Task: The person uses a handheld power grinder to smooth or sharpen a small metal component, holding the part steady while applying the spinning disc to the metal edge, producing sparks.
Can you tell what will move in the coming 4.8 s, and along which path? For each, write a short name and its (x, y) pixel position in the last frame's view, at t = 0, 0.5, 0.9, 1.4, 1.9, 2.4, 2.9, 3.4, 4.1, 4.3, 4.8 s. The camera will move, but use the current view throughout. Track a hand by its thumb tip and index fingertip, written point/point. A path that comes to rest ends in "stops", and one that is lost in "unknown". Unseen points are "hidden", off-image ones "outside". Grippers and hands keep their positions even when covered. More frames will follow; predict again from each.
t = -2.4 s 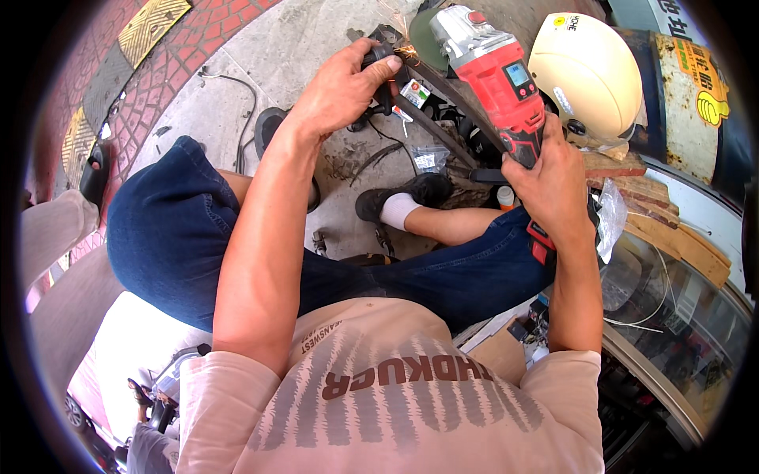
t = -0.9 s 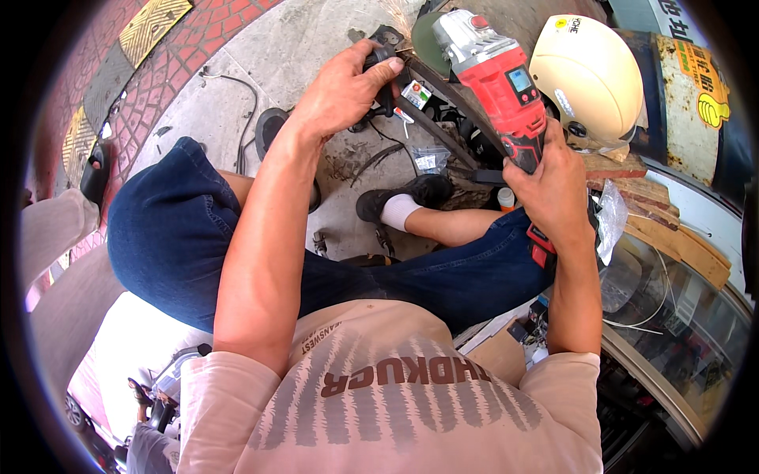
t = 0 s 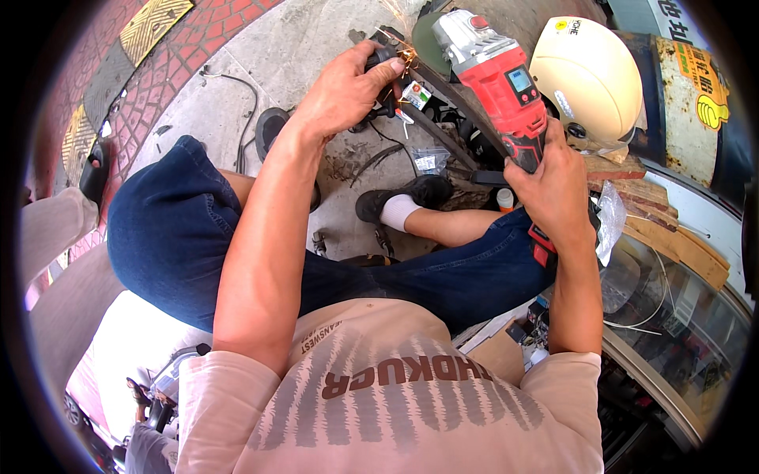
red cordless angle grinder: (515, 107) (512, 105) (512, 104) (511, 107) (517, 109) (522, 105) (512, 109) (529, 103) (532, 153) (530, 151) (534, 146)
black ball-head mount bracket with bolt: (383, 66) (382, 66) (382, 65) (382, 66) (383, 66) (383, 66) (382, 66) (386, 74) (409, 92) (416, 89) (417, 91)
left hand: (400, 61)/(392, 67) (400, 65)/(395, 67) (399, 67)/(392, 65) (400, 67)/(394, 66) (402, 63)/(392, 69) (400, 63)/(391, 69) (401, 63)/(393, 70) (398, 59)/(399, 73) (396, 34)/(440, 82) (401, 31)/(436, 77) (403, 28)/(434, 74)
right hand: (516, 159)/(536, 127) (516, 158)/(535, 129) (516, 158)/(535, 128) (516, 158)/(535, 128) (517, 161)/(532, 132) (520, 157)/(538, 129) (517, 162)/(534, 133) (527, 155)/(544, 133) (506, 200)/(540, 171) (506, 199)/(545, 167) (509, 192)/(544, 160)

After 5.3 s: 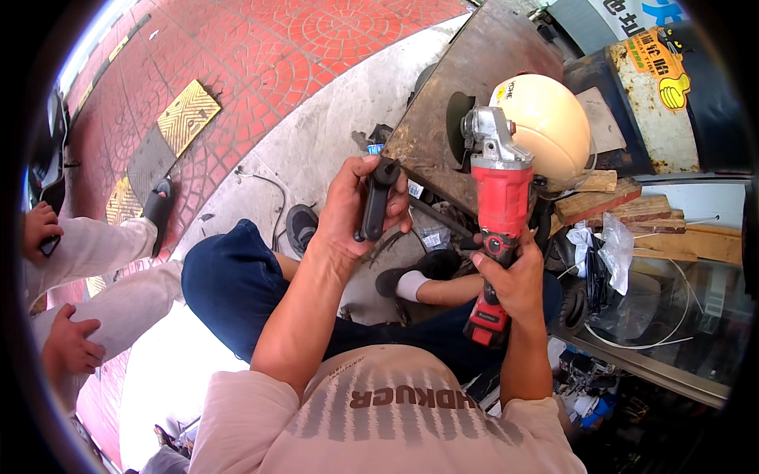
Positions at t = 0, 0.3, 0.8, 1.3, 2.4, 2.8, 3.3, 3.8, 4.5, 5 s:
red cordless angle grinder: (500, 211) (490, 214) (485, 214) (496, 210) (494, 207) (500, 206) (500, 205) (504, 202) (511, 210) (507, 211)
black ball-head mount bracket with bolt: (378, 197) (383, 181) (381, 181) (376, 191) (349, 157) (352, 157) (356, 157) (354, 160) (372, 168) (377, 164)
left hand: (368, 151)/(401, 183) (368, 144)/(402, 180) (367, 142)/(393, 179) (365, 145)/(387, 179) (350, 143)/(375, 183) (354, 143)/(377, 187) (357, 143)/(376, 189) (353, 140)/(374, 190) (393, 155)/(392, 166) (398, 160)/(391, 163)
right hand: (480, 256)/(494, 230) (473, 257)/(499, 225) (470, 258)/(497, 223) (474, 258)/(492, 230) (486, 248)/(516, 205) (496, 243)/(527, 197) (498, 239)/(530, 193) (498, 241)/(527, 197) (500, 256)/(531, 212) (498, 255)/(525, 215)

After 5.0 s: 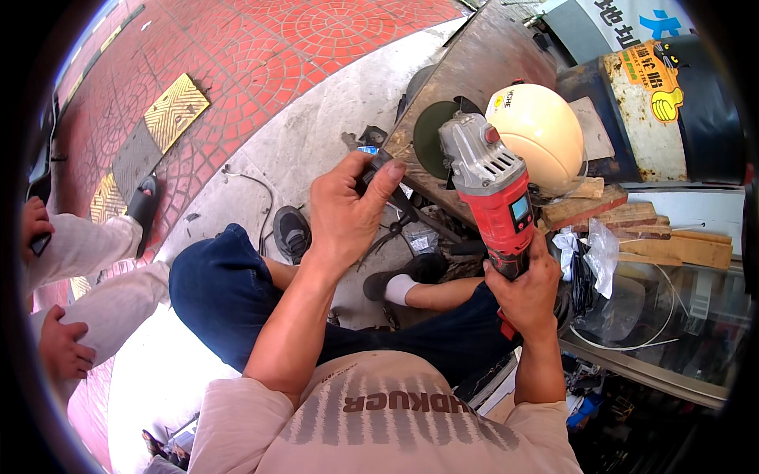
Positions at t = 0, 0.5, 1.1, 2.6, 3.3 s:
red cordless angle grinder: (502, 219) (506, 215) (503, 220) (465, 211) (466, 212)
black ball-head mount bracket with bolt: (375, 169) (378, 173) (382, 175) (357, 167) (257, 125)
left hand: (398, 166)/(389, 168) (402, 172)/(391, 171) (404, 175)/(392, 173) (380, 179)/(356, 148) (214, 126)/(240, 131)
right hand: (492, 262)/(519, 224) (492, 261)/(520, 222) (492, 264)/(517, 227) (465, 251)/(435, 227) (464, 248)/(436, 229)

